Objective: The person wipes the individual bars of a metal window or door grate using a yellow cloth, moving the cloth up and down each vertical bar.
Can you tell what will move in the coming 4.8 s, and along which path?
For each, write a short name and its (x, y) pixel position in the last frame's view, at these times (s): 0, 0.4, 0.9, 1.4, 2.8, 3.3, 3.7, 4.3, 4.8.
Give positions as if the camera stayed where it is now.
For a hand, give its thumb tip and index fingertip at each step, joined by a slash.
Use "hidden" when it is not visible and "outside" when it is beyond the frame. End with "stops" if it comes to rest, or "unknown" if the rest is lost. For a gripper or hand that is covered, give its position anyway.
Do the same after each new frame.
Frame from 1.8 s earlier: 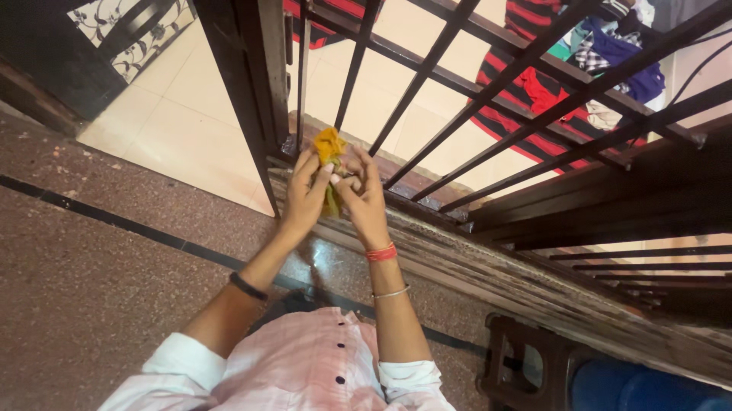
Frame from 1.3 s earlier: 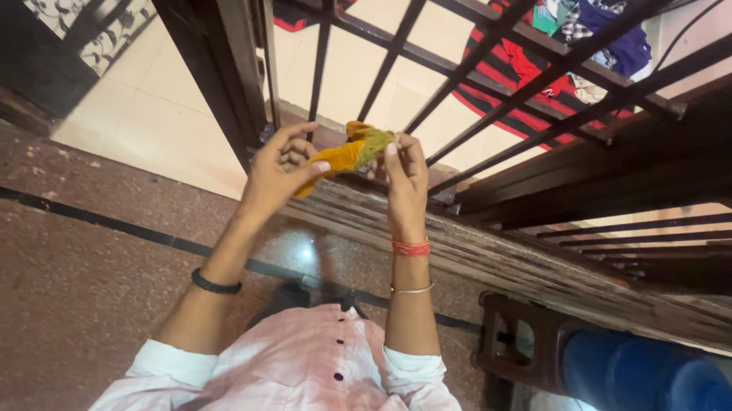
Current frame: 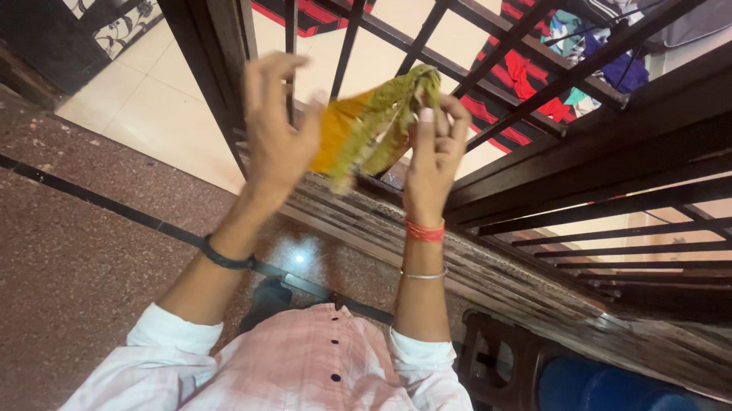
yellow cloth: (368, 126) (395, 105) (378, 101) (373, 84) (387, 97) (351, 156) (377, 110) (347, 151) (352, 173)
left hand: (320, 97)/(310, 68) (378, 127)/(380, 98) (335, 93)/(335, 85) (365, 76)/(367, 43) (383, 93)/(383, 77) (350, 149)/(354, 138) (372, 114)/(374, 97) (344, 154)/(349, 142) (354, 177)/(354, 165)
right hand: (426, 113)/(434, 97) (388, 117)/(417, 85) (416, 113)/(428, 109) (396, 106)/(421, 70) (383, 120)/(412, 78) (346, 168)/(368, 137) (368, 137)/(398, 100) (342, 169)/(362, 149) (358, 186)/(373, 161)

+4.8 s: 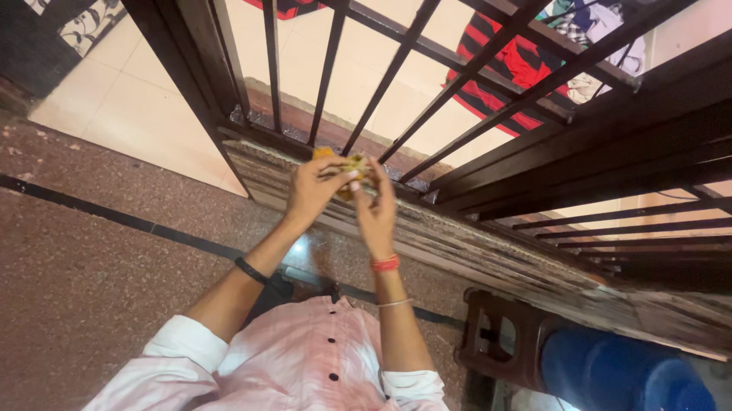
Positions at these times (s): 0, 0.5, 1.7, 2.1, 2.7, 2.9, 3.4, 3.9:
yellow cloth: (347, 171) (435, 120) (405, 118) (379, 144) (382, 145) (375, 155) (405, 135) (382, 143)
left hand: (349, 175)/(347, 162) (401, 105)/(395, 75) (317, 56)/(332, 90) stops
right hand: (353, 185)/(367, 157) (470, 123)/(490, 112) (451, 103)/(439, 101) (399, 138)/(396, 135) (400, 139)/(408, 123) (392, 148)/(396, 130) (417, 143)/(431, 112) (405, 117)/(411, 112)

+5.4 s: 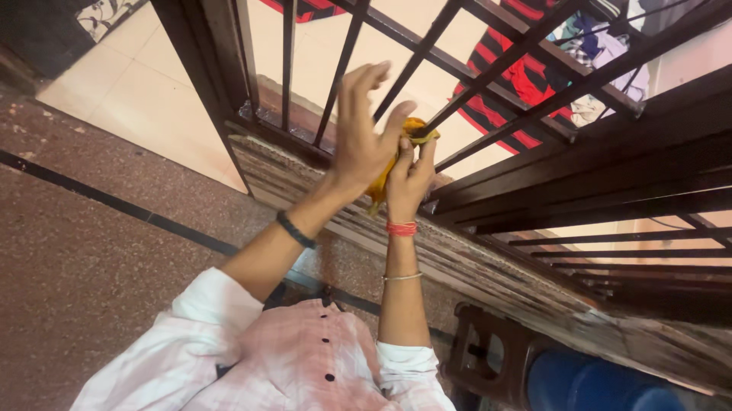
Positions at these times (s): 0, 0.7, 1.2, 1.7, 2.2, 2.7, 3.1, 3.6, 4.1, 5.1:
yellow cloth: (403, 143) (389, 163) (397, 154) (411, 143) (429, 127) (403, 159) (389, 168) (401, 154) (381, 178) (476, 148)
left hand: (406, 107)/(386, 70) (411, 94)/(402, 100) (411, 93)/(399, 99) (409, 91)/(398, 95) (411, 92)/(399, 96) (408, 92)/(397, 96) (410, 94)/(400, 99) (410, 93)/(401, 97) stops
right hand: (407, 141)/(415, 127) (403, 138)/(411, 127) (411, 136)/(420, 119) (426, 121)/(434, 106) (442, 115)/(444, 105) (413, 138)/(417, 125) (395, 150)/(401, 138) (422, 132)/(427, 117) (386, 163)/(393, 162) (443, 155)/(489, 134)

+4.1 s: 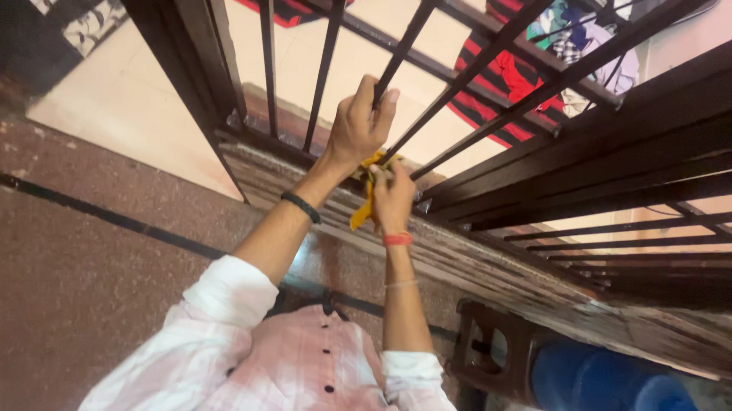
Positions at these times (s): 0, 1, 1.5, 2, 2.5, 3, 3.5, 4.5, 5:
yellow cloth: (372, 180) (463, 147) (455, 159) (457, 153) (450, 150) (387, 119) (423, 126) (407, 132) (399, 128)
right hand: (376, 165)/(383, 163) (430, 156)/(475, 133) (409, 163)/(470, 144) (411, 160)/(473, 140) (382, 164)/(430, 143) (322, 150)/(356, 115) (384, 147)/(403, 123) (397, 150)/(417, 124) (398, 141)/(405, 121)

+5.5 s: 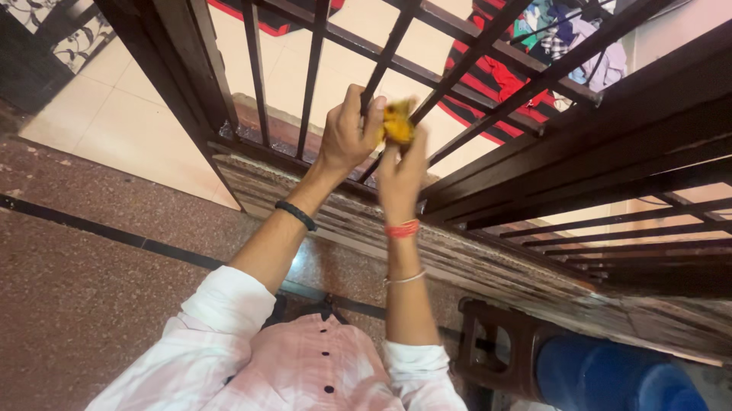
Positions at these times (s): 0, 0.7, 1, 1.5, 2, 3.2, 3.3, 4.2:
yellow cloth: (397, 123) (382, 163) (425, 148) (403, 154) (386, 164) (396, 153) (407, 135) (374, 173)
right hand: (394, 141)/(403, 126) (390, 170)/(394, 151) (420, 173)/(431, 154) (404, 175)/(414, 152) (383, 182)/(389, 160) (396, 169)/(405, 147) (407, 157)/(420, 137) (381, 184)/(385, 167)

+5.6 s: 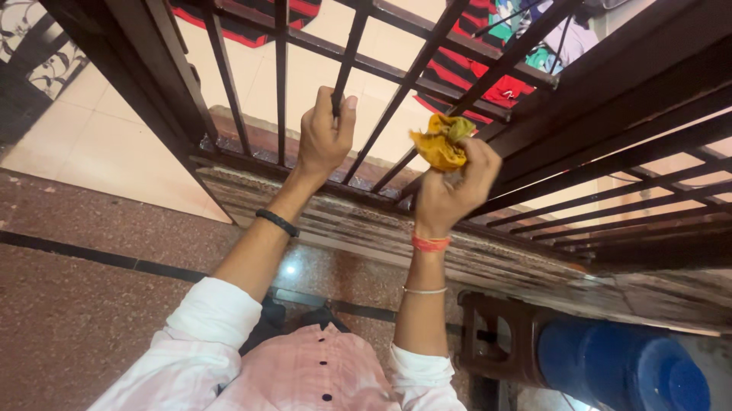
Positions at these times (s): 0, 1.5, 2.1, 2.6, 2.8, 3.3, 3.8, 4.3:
yellow cloth: (443, 143) (411, 175) (430, 158) (423, 164) (432, 152) (441, 142) (440, 149) (424, 163)
right hand: (445, 165)/(460, 142) (413, 174)/(422, 169) (433, 174)/(444, 160) (429, 176)/(438, 159) (433, 164)/(446, 151) (439, 155)/(453, 142) (439, 165)/(452, 153) (423, 170)/(437, 158)

